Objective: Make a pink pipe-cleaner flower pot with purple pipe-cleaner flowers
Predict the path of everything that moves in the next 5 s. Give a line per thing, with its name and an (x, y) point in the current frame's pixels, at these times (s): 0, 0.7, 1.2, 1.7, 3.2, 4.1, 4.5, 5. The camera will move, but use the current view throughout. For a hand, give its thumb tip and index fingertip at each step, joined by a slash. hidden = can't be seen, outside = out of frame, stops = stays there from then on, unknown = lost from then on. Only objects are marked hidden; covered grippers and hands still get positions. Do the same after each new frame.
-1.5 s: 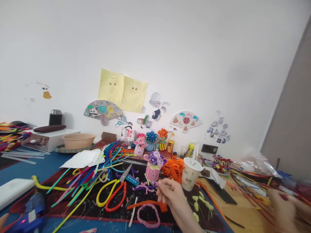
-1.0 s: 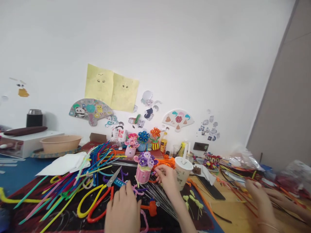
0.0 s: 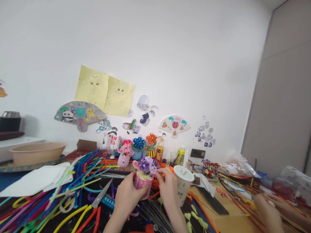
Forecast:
left hand: (144, 186)/(139, 175) (146, 187)/(140, 176) (145, 189)/(140, 177) (146, 188)/(140, 178) (147, 189)/(141, 179) (147, 189)/(141, 181) (145, 184)/(141, 177) (144, 176)/(140, 174)
right hand: (157, 173)/(155, 175) (161, 176)/(155, 175) (157, 175)/(152, 178) (156, 174)/(153, 174) (152, 177)/(152, 178) (155, 177)/(156, 178) (145, 190)/(149, 178) (141, 191)/(149, 175)

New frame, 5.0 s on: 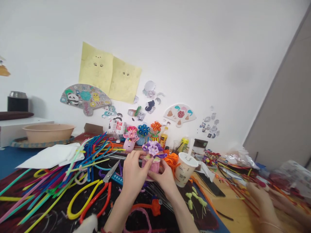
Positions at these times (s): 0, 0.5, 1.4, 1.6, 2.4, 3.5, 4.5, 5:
pink pipe-cleaner pot with purple flowers: (152, 162) (151, 163) (151, 164) (151, 163) (152, 164) (152, 164) (152, 169) (152, 167)
left hand: (150, 159)/(147, 157) (147, 158)/(147, 161) (146, 159)/(147, 162) (149, 160)/(150, 162) (149, 160)/(151, 158) (151, 165)/(149, 164) (151, 165)/(151, 166) (149, 164)/(148, 162)
right hand: (148, 172)/(154, 159) (145, 175)/(152, 159) (147, 175)/(152, 160) (146, 175)/(151, 161) (147, 175)/(152, 161) (146, 180)/(151, 161) (146, 182)/(151, 163) (147, 178)/(152, 161)

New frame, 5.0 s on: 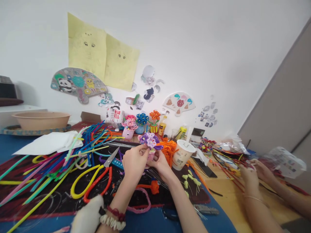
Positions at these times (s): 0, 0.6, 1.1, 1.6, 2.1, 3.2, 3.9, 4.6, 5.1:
pink pipe-cleaner pot with purple flowers: (151, 153) (150, 151) (152, 150) (148, 151) (150, 147) (150, 148) (149, 151) (148, 149) (142, 157)
left hand: (148, 150)/(147, 148) (148, 149)/(146, 150) (150, 150)/(149, 148) (136, 149)/(139, 147) unknown
right hand: (145, 163)/(151, 148) (144, 162)/(151, 148) (145, 161)/(152, 146) (148, 157)/(151, 146) (152, 154)/(151, 144) (144, 160)/(152, 143) (148, 158)/(154, 144) (149, 157)/(155, 143) (143, 166)/(148, 147)

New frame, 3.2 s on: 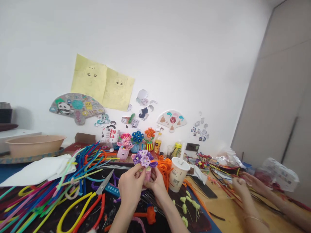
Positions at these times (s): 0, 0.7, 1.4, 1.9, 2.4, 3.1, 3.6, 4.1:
pink pipe-cleaner pot with purple flowers: (146, 169) (145, 172) (144, 170) (139, 179) (138, 178) (143, 176) (142, 176) (141, 179)
left hand: (143, 170)/(144, 170) (141, 163)/(138, 163) (138, 161)/(135, 164) (126, 165)/(121, 167) (127, 172)/(125, 177) (134, 171)/(136, 176) (135, 173)/(136, 177) (133, 173)/(134, 175)
right hand: (141, 183)/(148, 163) (144, 180)/(150, 164) (146, 178)/(151, 163) (139, 190)/(145, 168) (137, 196)/(142, 171) (139, 192)/(143, 172) (138, 192)/(142, 173) (140, 189)/(143, 172)

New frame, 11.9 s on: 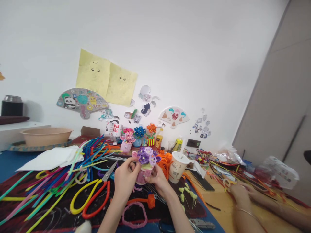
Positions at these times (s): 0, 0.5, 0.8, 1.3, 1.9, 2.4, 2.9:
left hand: (141, 163)/(139, 164) (139, 162)/(139, 162) (140, 164)/(139, 166) (140, 164)/(139, 164) (136, 161)/(135, 165) (133, 160)/(130, 159) unknown
right hand: (145, 180)/(148, 162) (145, 181)/(147, 163) (144, 181)/(146, 164) (144, 180)/(146, 164) (145, 180)/(147, 163) (144, 180)/(147, 164) (153, 180)/(153, 174)

